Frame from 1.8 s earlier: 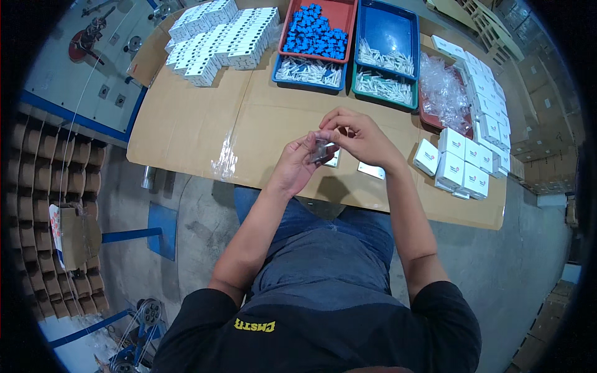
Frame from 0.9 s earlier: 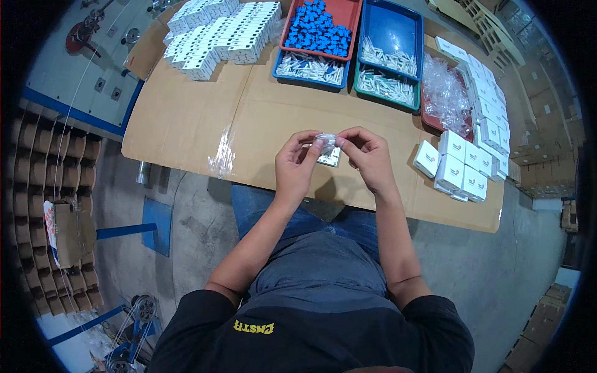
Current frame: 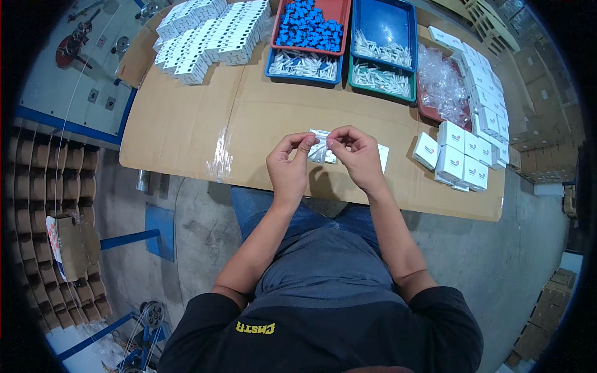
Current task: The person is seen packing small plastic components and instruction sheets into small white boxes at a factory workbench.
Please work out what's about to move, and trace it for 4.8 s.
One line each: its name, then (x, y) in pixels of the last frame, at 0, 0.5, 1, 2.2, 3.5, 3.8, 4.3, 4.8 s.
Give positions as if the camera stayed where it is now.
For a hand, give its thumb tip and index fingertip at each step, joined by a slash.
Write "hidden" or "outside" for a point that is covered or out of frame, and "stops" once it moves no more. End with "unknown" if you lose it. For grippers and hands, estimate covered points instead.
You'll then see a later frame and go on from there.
small clear plastic bag: (318, 148) (320, 150) (319, 156) (318, 193) (324, 148) (326, 145) stops
left hand: (310, 137)/(312, 136) (313, 143)/(315, 142) (313, 150)/(315, 145) (318, 185)/(318, 180) (315, 153)/(314, 147) (322, 163)/(320, 150) (323, 160)/(311, 124) (327, 163)/(311, 130)
right hand: (327, 142)/(327, 139) (326, 150)/(326, 147) (326, 152)/(325, 150) (323, 188)/(322, 185) (333, 151)/(333, 150) (338, 146)/(337, 147) (343, 132)/(342, 133) (329, 9)/(322, 3)

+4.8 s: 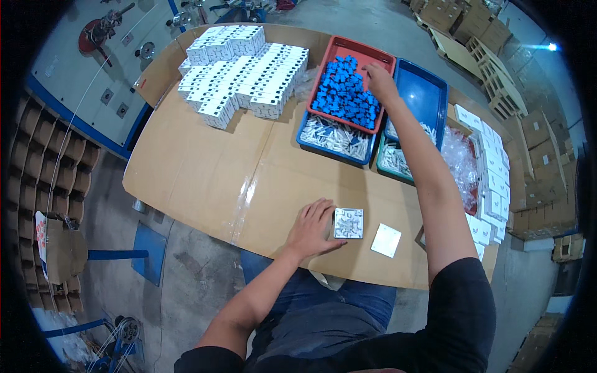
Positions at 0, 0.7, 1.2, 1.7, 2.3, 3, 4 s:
small clear plastic bag: (348, 224) (348, 224) (348, 224) (348, 224) (348, 224) hidden (338, 235)
white box base with components: (348, 223) (348, 223) (348, 223) (348, 223) (348, 223) (348, 223) (337, 233)
white square box lid: (385, 241) (385, 241) (385, 241) (385, 241) (385, 241) (385, 241) (410, 236)
small blue plastic component: hidden (364, 64) (372, 162) (361, 214) (345, 211) (341, 209) (341, 220)
left hand: (343, 241)/(333, 206) (343, 240)/(333, 208) (339, 238)/(334, 206) (340, 238)/(335, 206) (342, 237)/(335, 204) (340, 236)/(335, 204) (321, 223)/(336, 209)
right hand: (367, 75)/(361, 67) (366, 67)/(364, 65) (384, 163)/(370, 156) (367, 207)/(358, 204) (347, 219)/(347, 206) (342, 222)/(342, 209) (415, 231)/(421, 221)

